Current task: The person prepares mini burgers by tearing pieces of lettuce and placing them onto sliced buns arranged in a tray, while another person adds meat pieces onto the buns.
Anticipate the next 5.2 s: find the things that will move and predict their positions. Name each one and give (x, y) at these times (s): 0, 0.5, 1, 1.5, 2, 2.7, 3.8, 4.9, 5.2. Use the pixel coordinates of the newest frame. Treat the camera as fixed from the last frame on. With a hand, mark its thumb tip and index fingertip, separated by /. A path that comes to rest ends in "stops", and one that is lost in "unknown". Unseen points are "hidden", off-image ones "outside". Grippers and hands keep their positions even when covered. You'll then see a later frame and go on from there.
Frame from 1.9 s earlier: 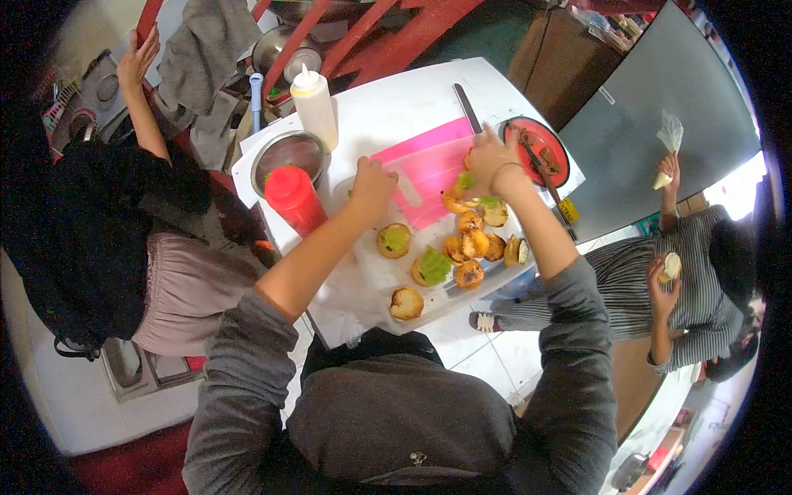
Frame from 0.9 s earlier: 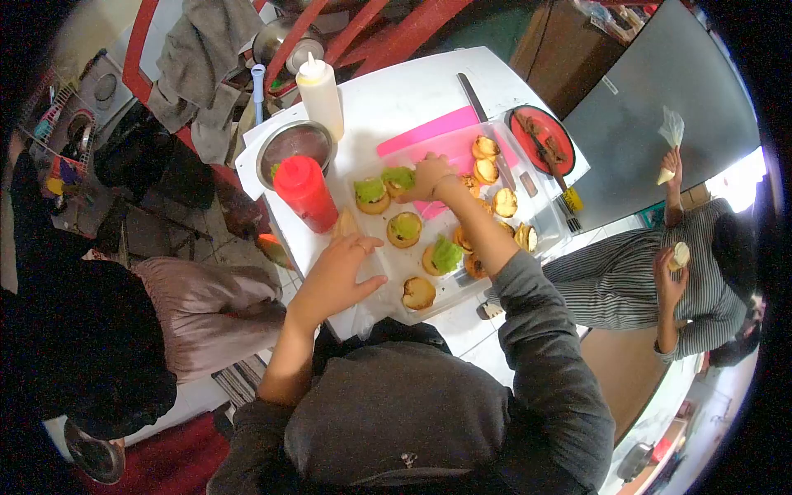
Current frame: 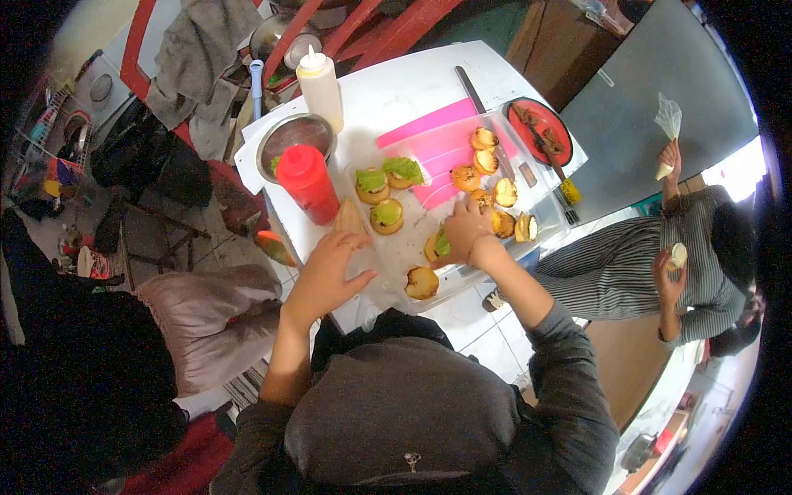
bun half topped with lettuce: (439, 246) (415, 204) stops
bun half with mayonnaise: (525, 228) (525, 228) (527, 229) (465, 225) (408, 246) stops
toasted bun half: (422, 282) (422, 282) (422, 282) (422, 282) (422, 282) (420, 278) (486, 159) (496, 159) (496, 159)
toasted bun top: (487, 218) (487, 218) (487, 218) (487, 218) (487, 218) (487, 218) (487, 218) (490, 192) (494, 200)
left hand: (373, 274)/(367, 244) (369, 273)/(367, 242) (365, 270)/(363, 239) (370, 277)/(367, 249) (360, 280)/(358, 253) (366, 275)/(364, 245) (347, 268)/(342, 237) (366, 273)/(364, 243) (364, 278)/(363, 247)
right hand: (439, 265)/(455, 226) (415, 221)/(428, 188) (529, 246)/(545, 219) (470, 240)/(482, 208) (412, 255)/(432, 242) (421, 294)/(424, 257) (475, 147)/(480, 149) (498, 206)/(499, 177) (526, 205)/(527, 169)

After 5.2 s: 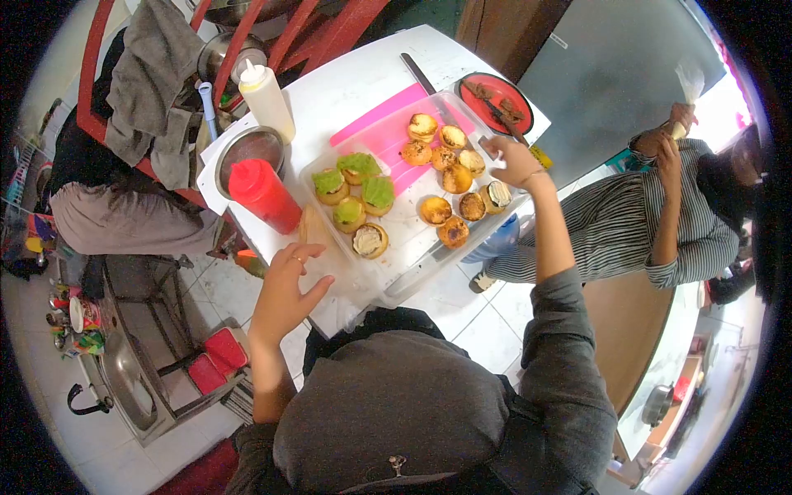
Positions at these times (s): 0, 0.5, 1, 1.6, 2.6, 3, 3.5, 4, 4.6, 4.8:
bun half with mayonnaise: (496, 196) (492, 194) (446, 206) (397, 269) stops
piece of lettuce: hidden hidden hidden hidden (248, 173) (195, 178) (281, 285) (406, 232) (368, 241) (369, 241)
left hand: (328, 280)/(322, 249) (324, 283)/(317, 252) (321, 290)/(313, 259) (319, 291)/(312, 265) (231, 177)/(230, 170) (181, 195)/(181, 188) (262, 294)/(257, 290) (322, 249)/(321, 236) (318, 255)/(313, 241) (319, 254)/(312, 241)
right hand: (489, 178)/(484, 142) (496, 212)/(500, 175) (458, 223)/(455, 184) (413, 279)/(404, 241) (386, 260)/(396, 217) (322, 271)/(324, 243) (276, 278)/(276, 273) (403, 226)/(400, 222) (368, 235)/(364, 213) (367, 223)/(360, 203)

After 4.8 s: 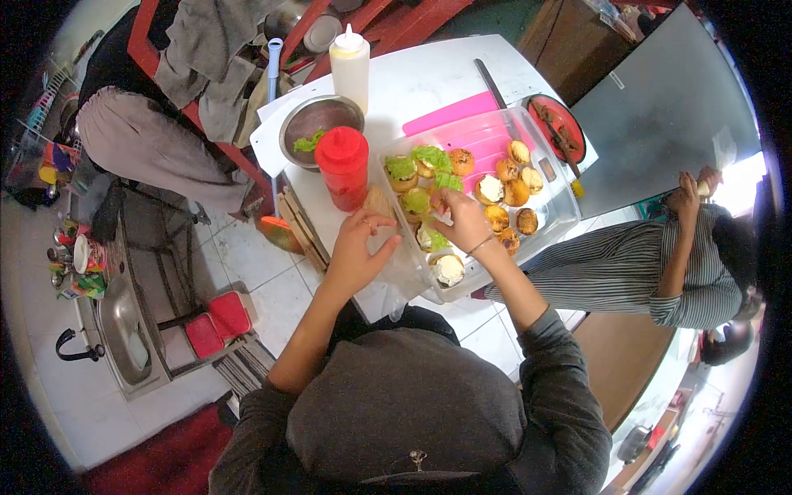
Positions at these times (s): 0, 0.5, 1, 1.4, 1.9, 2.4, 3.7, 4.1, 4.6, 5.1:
bun half with mayonnaise: (490, 189) (490, 189) (490, 189) (490, 189) (485, 188) (461, 219) stops
piece of lettuce: (304, 145) (304, 145) (310, 141) (317, 137) (294, 124) (269, 160) (462, 272) (449, 270) stops
piece of lettuce: (318, 136) (318, 136) (318, 136) (318, 136) (318, 136) (318, 136) (318, 136) (318, 136) (318, 136) (301, 124)
left hand: (397, 239)/(392, 225) (382, 243)/(378, 230) (298, 136)/(297, 126) (306, 130)/(303, 127) (280, 122)/(278, 115) (261, 158)/(255, 149) (361, 249)/(349, 217) (309, 233)/(293, 211) (281, 143)/(278, 130) (298, 123)/(298, 117)
right hand: (437, 218)/(436, 197) (435, 224)/(435, 204) (493, 234)/(505, 205) (525, 235)/(533, 225) (479, 198)/(503, 163) (458, 232)/(478, 194) (469, 263)/(472, 256) (453, 259)/(461, 247) (466, 267)/(473, 252) (473, 276)/(481, 260)

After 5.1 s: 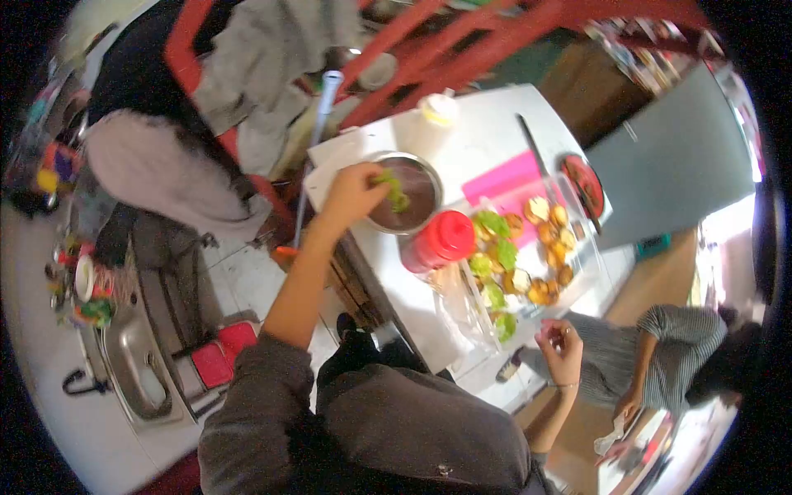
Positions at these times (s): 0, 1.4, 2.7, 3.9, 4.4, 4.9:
piece of lettuce: (391, 189) (473, 341) (523, 294) (523, 280) stops
small piece of lettuce: hidden hidden (404, 205) (404, 205) (398, 191) (346, 280)
left hand: (388, 188)/(385, 179) (458, 348)/(457, 345) (412, 332)/(408, 320) (374, 227)/(371, 218) (401, 192)/(398, 190) (350, 281)/(331, 282)
right hand: (539, 338)/(546, 325) (489, 332)/(471, 333) (533, 287)/(535, 283) (546, 285)/(548, 275) (559, 334)/(567, 322) (354, 297)/(358, 275)

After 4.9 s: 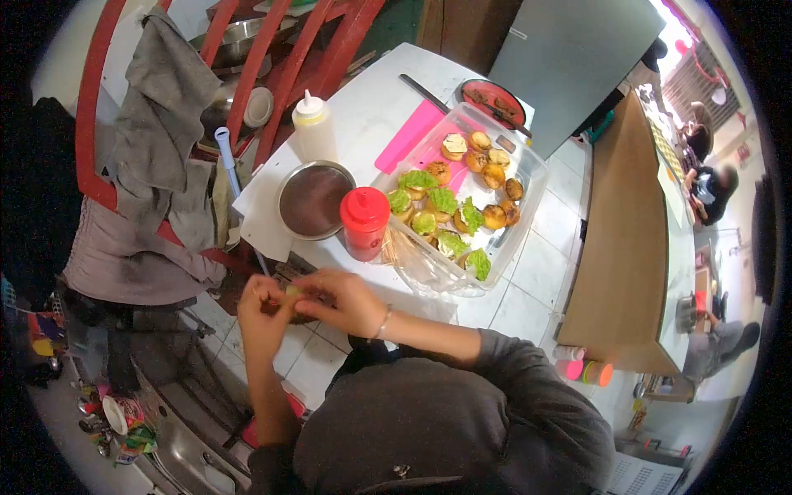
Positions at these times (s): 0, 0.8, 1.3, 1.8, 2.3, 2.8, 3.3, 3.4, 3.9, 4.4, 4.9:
small piece of lettuce: (292, 295) (311, 312) (315, 313) (359, 332) (498, 162) (450, 148) (453, 143) (454, 144) (457, 142) (458, 142) (467, 145)
left hand: (297, 294)/(281, 303) (313, 320)/(306, 308) (270, 321)/(267, 317) (285, 316)/(281, 310) (326, 326)/(320, 321) (386, 361)/(377, 361) (394, 365)/(384, 366) (394, 365)/(384, 366) (392, 373)/(382, 373) (378, 385)/(368, 384) (373, 404)/(364, 403)
right hand: (305, 306)/(300, 286) (321, 308)/(321, 288) (313, 322)/(314, 308) (361, 342)/(358, 332) (507, 164)/(505, 163) (449, 140)/(452, 138) (457, 138)/(461, 134) (457, 139)/(462, 131) (459, 142)/(457, 135) (468, 151)/(459, 120) (470, 161)/(470, 123)

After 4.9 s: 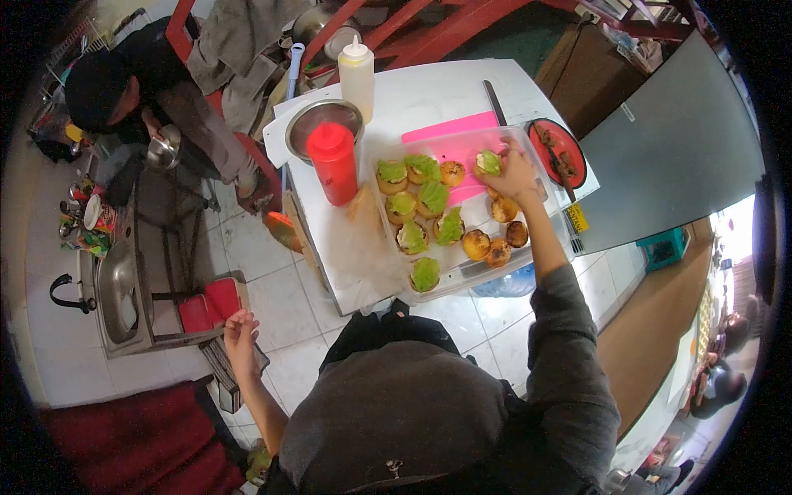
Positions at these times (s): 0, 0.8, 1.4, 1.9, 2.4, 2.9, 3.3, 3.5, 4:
bun half with mayonnaise: (488, 165) (455, 266) stops
small piece of lettuce: (490, 161) (458, 264) stops
toasted bun top: (452, 173) (452, 173) (452, 173) (454, 182) (472, 191) stops
small dark-handled knife: (562, 176) (562, 176) (562, 176) (562, 176) (562, 176) (560, 171) (574, 170) (582, 171) (560, 169)
left hand: (249, 317)/(245, 312) (251, 314)/(247, 306) (250, 318)/(247, 310) (282, 332)/(276, 326) (356, 362)/(346, 360) (372, 346)/(360, 347) (379, 346)/(366, 346) stops
right hand: (482, 175)/(504, 142) (462, 269)/(477, 227) (476, 232)/(478, 203) (457, 181)/(455, 153) (588, 173)/(595, 172) (564, 187)/(569, 178) (589, 180)/(586, 177) (596, 179)/(593, 175) (576, 182)/(577, 175)

